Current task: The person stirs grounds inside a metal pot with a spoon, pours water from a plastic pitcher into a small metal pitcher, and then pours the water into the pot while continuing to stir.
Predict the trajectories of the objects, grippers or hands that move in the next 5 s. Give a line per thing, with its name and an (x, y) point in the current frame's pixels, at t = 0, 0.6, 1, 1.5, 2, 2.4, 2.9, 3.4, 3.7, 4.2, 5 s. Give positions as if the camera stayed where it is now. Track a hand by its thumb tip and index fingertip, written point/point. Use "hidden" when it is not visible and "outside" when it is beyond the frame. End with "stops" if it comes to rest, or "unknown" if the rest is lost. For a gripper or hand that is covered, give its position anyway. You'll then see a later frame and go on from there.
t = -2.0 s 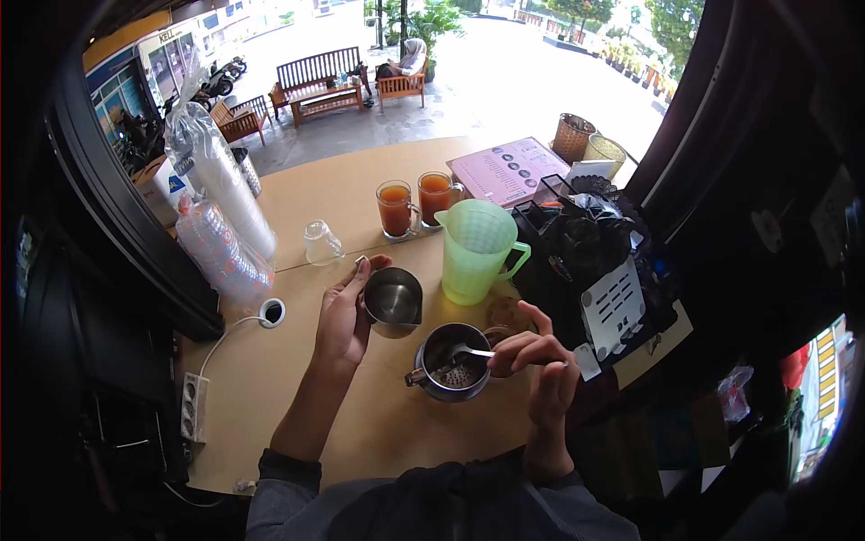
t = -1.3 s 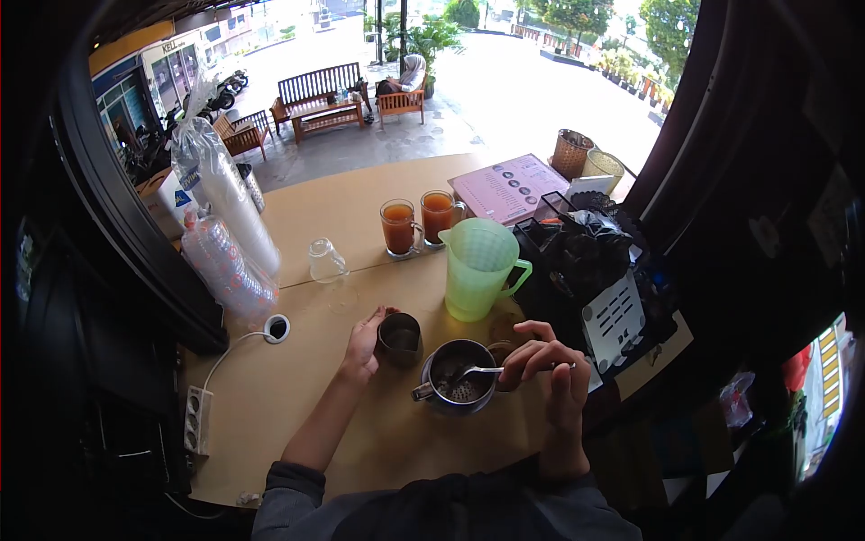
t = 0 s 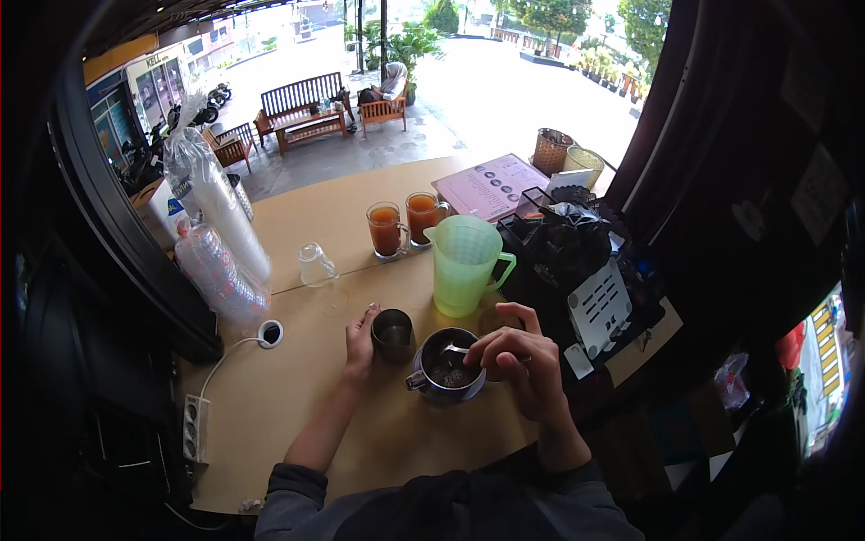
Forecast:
metal spoon: (464, 350) (465, 354) (468, 350) (477, 363) (470, 347) (472, 357) (470, 345) (466, 351) (460, 348) (472, 352) (471, 343)
left hand: (370, 307)/(383, 308) (374, 304)/(388, 305) (372, 303)/(388, 306) (365, 289)/(383, 292) (367, 286)/(386, 290) unknown
right hand: (496, 355)/(491, 364) (502, 354)/(494, 367) (507, 357)/(493, 367) (509, 365)/(497, 371) (478, 379)/(491, 372) (472, 392)/(490, 379) (465, 382)/(485, 370) (525, 350)/(496, 360) (523, 343)/(491, 355) (541, 341)/(503, 355) (515, 354)/(500, 357)

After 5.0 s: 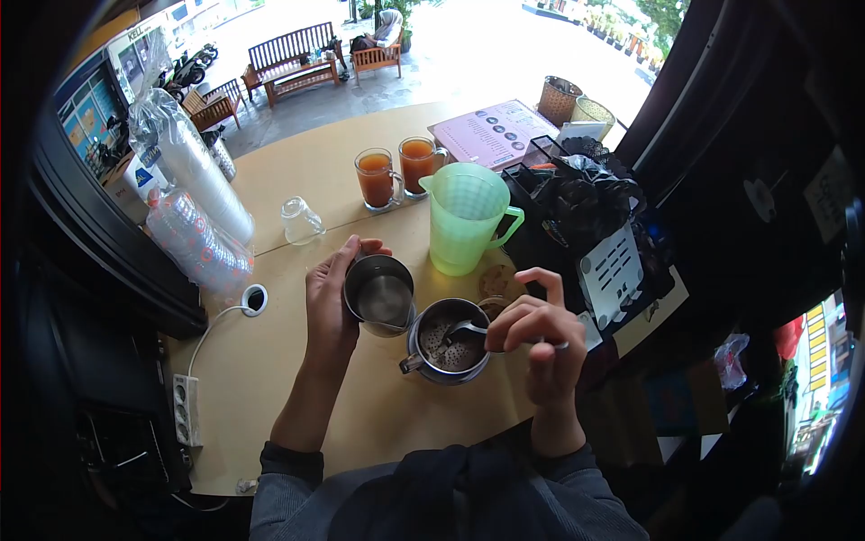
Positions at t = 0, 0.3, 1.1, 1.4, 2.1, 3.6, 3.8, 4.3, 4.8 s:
small metal pitcher: (377, 293) (376, 292) (399, 279) (415, 281) (424, 279) (387, 303) stops
metal spoon: (480, 330) (479, 338) (489, 346) (498, 353) (512, 347) (498, 343) (505, 351) (517, 360) (523, 352)
right hand: (537, 352)/(513, 343) (475, 396)/(498, 367) (551, 368)/(524, 358) (570, 376)/(537, 360) (594, 357)/(550, 349) (575, 371)/(525, 362) (603, 390)/(540, 374) (616, 430)/(561, 387) (598, 430)/(554, 386)

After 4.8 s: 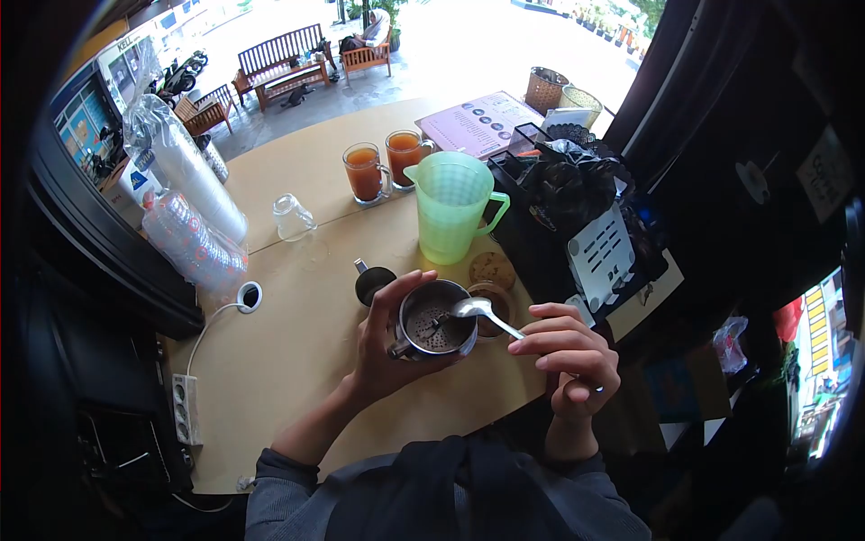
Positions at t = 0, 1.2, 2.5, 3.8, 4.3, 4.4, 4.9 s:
metal spoon: (503, 325) (496, 310) (504, 307) (508, 310) (530, 296) (501, 303) (456, 306)
left hand: (460, 359)/(421, 275) (462, 350)/(412, 290) (462, 337)/(405, 291) (463, 333)/(410, 297) (460, 339)/(405, 294) (461, 339)/(404, 294) (462, 341)/(398, 294)
right hand: (583, 403)/(538, 360) (599, 386)/(545, 345) (508, 301)/(507, 308) (556, 298)/(529, 307) (638, 308)/(591, 298) (607, 322)/(560, 304) (485, 360)/(482, 325)

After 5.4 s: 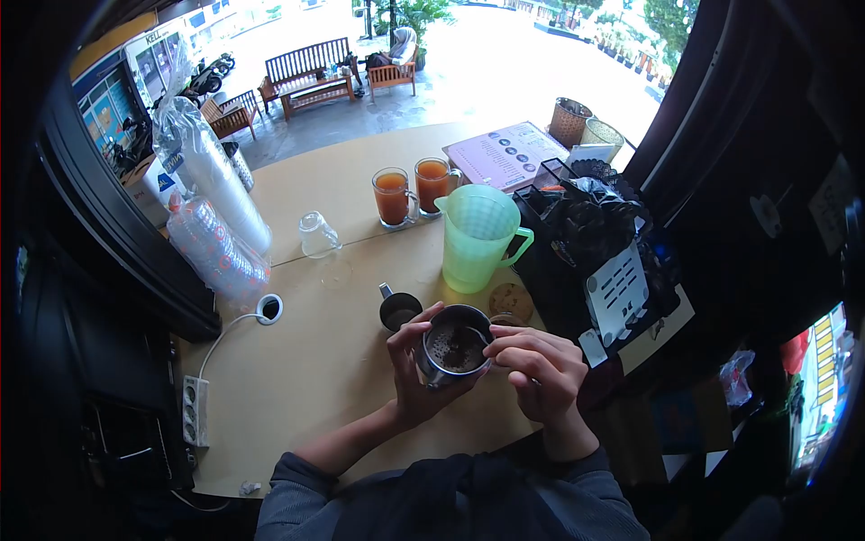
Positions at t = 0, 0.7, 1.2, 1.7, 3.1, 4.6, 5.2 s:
small metal pitcher: (399, 311) (399, 311) (399, 311) (401, 318) (406, 282) (439, 288) (438, 289)
metal spoon: (481, 339) (481, 337) (484, 329) (498, 337) (498, 342) (519, 349) (519, 340)
left hand: (483, 373)/(426, 326) (482, 373)/(424, 327) (482, 377)/(419, 329) (362, 300)/(378, 299) (365, 240)/(390, 234) (410, 238)/(430, 231) (415, 234)/(434, 233)
right hand: (500, 382)/(499, 356) (489, 373)/(501, 357) (497, 375)/(498, 347) (544, 366)/(525, 347) (554, 355)/(523, 353) (610, 348)/(566, 350) (611, 347)/(563, 341)

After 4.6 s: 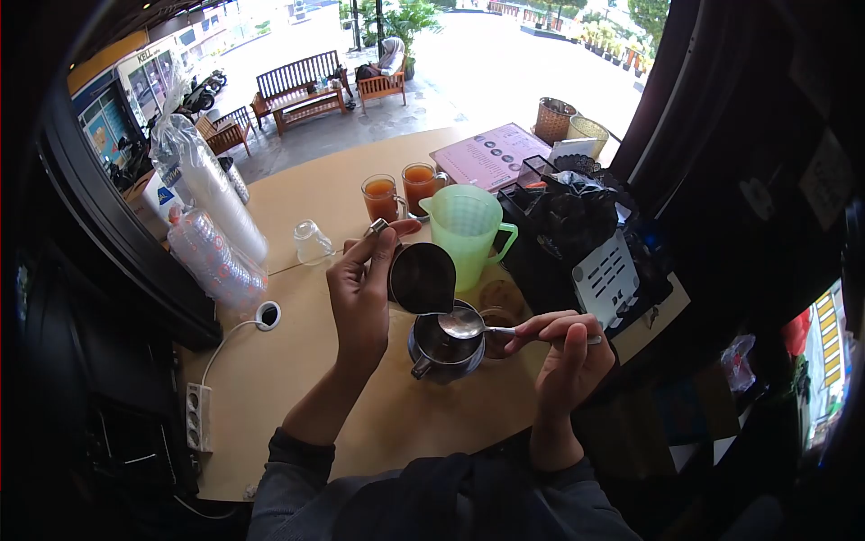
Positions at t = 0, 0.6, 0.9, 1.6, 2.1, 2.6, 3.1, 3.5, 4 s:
small metal pitcher: (420, 279) (419, 280) (419, 281) (394, 282) (386, 320) (391, 321) stops
metal spoon: (496, 330) (494, 321) (470, 324) (483, 323) (448, 316) (466, 327) (455, 315) (459, 328) (452, 320)
left hand: (389, 232)/(409, 226) (394, 228)/(413, 227) (395, 226)/(414, 225) (359, 237)/(382, 237) (369, 284)/(383, 289) (370, 287)/(387, 296) (365, 286)/(383, 298) (365, 288)/(385, 295) (377, 299)/(380, 294)
right hand: (585, 324)/(544, 330) (585, 321)/(539, 321) (504, 351)/(496, 337) (555, 346)/(512, 334) (529, 315)/(486, 325) (479, 402)/(485, 358) (436, 367)/(466, 349) (459, 386)/(476, 354) (495, 377)/(479, 346)

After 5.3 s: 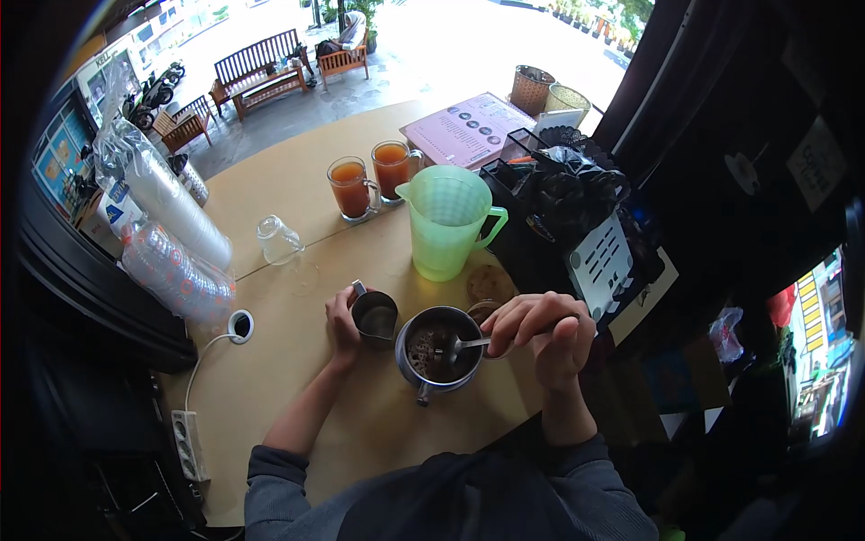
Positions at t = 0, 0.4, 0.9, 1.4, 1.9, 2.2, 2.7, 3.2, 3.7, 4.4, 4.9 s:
metal spoon: (476, 342) (488, 343) (493, 342) (482, 338) (471, 342) (477, 341) (486, 344) (472, 348) (471, 360) (462, 329) (448, 330)
right hand: (581, 322)/(523, 343) (586, 316)/(528, 335) (579, 319)/(524, 335) (568, 353)/(517, 344) (538, 374)/(504, 350) (577, 355)/(518, 344) (600, 335)/(529, 342) (592, 350)/(522, 349) (587, 398)/(519, 371) (549, 313)/(499, 327) (508, 409)/(481, 355)

